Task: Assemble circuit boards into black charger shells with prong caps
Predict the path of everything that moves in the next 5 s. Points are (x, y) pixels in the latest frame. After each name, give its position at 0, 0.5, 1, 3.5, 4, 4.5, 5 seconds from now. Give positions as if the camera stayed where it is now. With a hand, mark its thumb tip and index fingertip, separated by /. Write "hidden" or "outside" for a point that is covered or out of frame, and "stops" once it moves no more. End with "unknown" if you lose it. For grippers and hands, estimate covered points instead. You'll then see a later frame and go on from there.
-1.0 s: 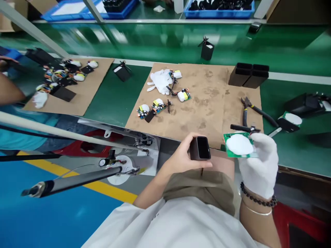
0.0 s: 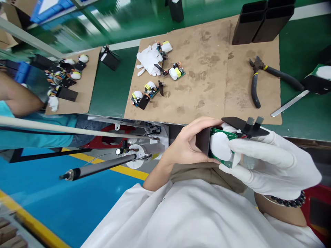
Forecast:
black charger shell: (205, 142) (205, 142) (207, 145) (209, 145) (207, 143) (207, 138) (212, 141)
circuit board with prong cap: (223, 147) (224, 147) hidden hidden hidden (216, 138) (211, 137)
left hand: (223, 168)/(226, 125) (222, 170)/(225, 125) (223, 174)/(225, 130) (227, 172)/(233, 126) (222, 175)/(223, 125) (221, 170)/(220, 125) (200, 156)/(225, 136)

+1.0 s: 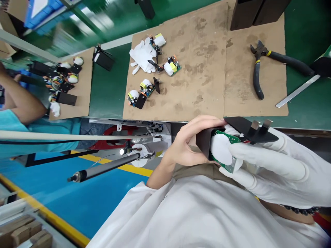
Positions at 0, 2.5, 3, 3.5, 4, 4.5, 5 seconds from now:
black charger shell: (205, 143) (206, 144) (205, 142) (205, 136) (211, 138) (230, 104) (230, 106)
circuit board with prong cap: hidden hidden hidden (215, 135) (210, 134) (236, 97) hidden
left hand: (223, 173)/(225, 126) (226, 173)/(231, 123) (221, 176)/(221, 121) (220, 169)/(219, 121) (198, 155)/(225, 132) (253, 111)/(230, 90) (229, 110)/(228, 88)

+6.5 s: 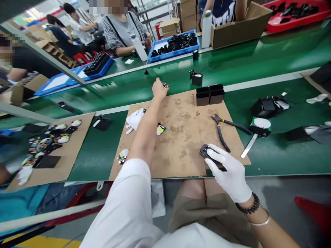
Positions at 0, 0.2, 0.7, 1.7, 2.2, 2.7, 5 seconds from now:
black charger shell: (211, 156) (210, 155) (208, 158) (210, 154) (199, 139) (192, 73) (153, 100)
circuit board with prong cap: (165, 86) (174, 96) (173, 135) (173, 135) (173, 135) (173, 135) (237, 193)
left hand: (171, 87)/(163, 77) (178, 106)/(175, 93) (204, 154)/(208, 147) (177, 162)/(178, 154) (169, 161)/(173, 157) (169, 161)/(173, 158) (222, 207)/(238, 198)
right hand: (208, 159)/(205, 150) (209, 158)/(206, 151) (208, 160)/(206, 151) (212, 153)/(212, 148) (208, 136)/(191, 142) (187, 77)/(189, 69) unknown

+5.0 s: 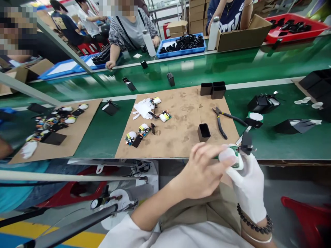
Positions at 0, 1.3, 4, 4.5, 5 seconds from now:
circuit board with prong cap: (232, 158) (237, 141) hidden (220, 157) hidden
black charger shell: (204, 132) (216, 140) (216, 159) (211, 153) (205, 154)
left hand: (219, 170)/(233, 155) (215, 153)/(217, 131) (216, 169)/(227, 149) (213, 166)/(218, 143) (211, 168)/(214, 145)

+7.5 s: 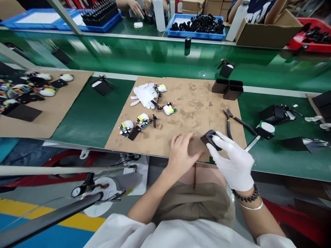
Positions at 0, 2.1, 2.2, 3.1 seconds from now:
black charger shell: (211, 141) (239, 60) (238, 57) (215, 67)
black charger shell: (220, 86) (220, 86) (220, 86) (179, 134)
left hand: (200, 148)/(196, 135) (192, 141)/(193, 136) (192, 142)/(193, 136) (183, 142)/(167, 124)
right hand: (207, 143)/(207, 134) (237, 63)/(246, 55) (235, 55)/(248, 49) (177, 134)/(172, 127)

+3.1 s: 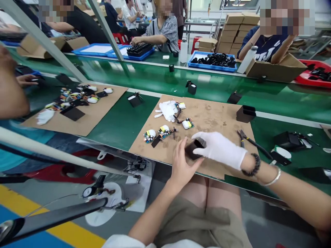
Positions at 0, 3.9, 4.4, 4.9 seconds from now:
circuit board with prong cap: (187, 124) (236, 189) (251, 203) (247, 198)
black charger shell: (194, 149) (214, 178) (220, 186) (219, 184)
left hand: (200, 156)/(188, 138) (234, 201)/(239, 173) (243, 211)/(253, 183) (241, 205)/(250, 182)
right hand: (196, 148)/(191, 140) (249, 203)/(248, 201) (264, 211)/(250, 211) (252, 205)/(248, 206)

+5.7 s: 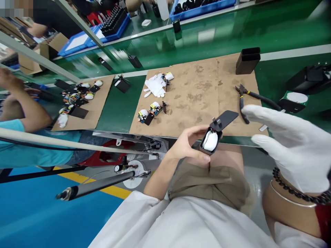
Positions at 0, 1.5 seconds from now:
black charger shell: (210, 142) (222, 119)
left hand: (211, 166)/(215, 131) (185, 125)/(182, 119)
right hand: (241, 137)/(250, 111) (227, 125)/(225, 116)

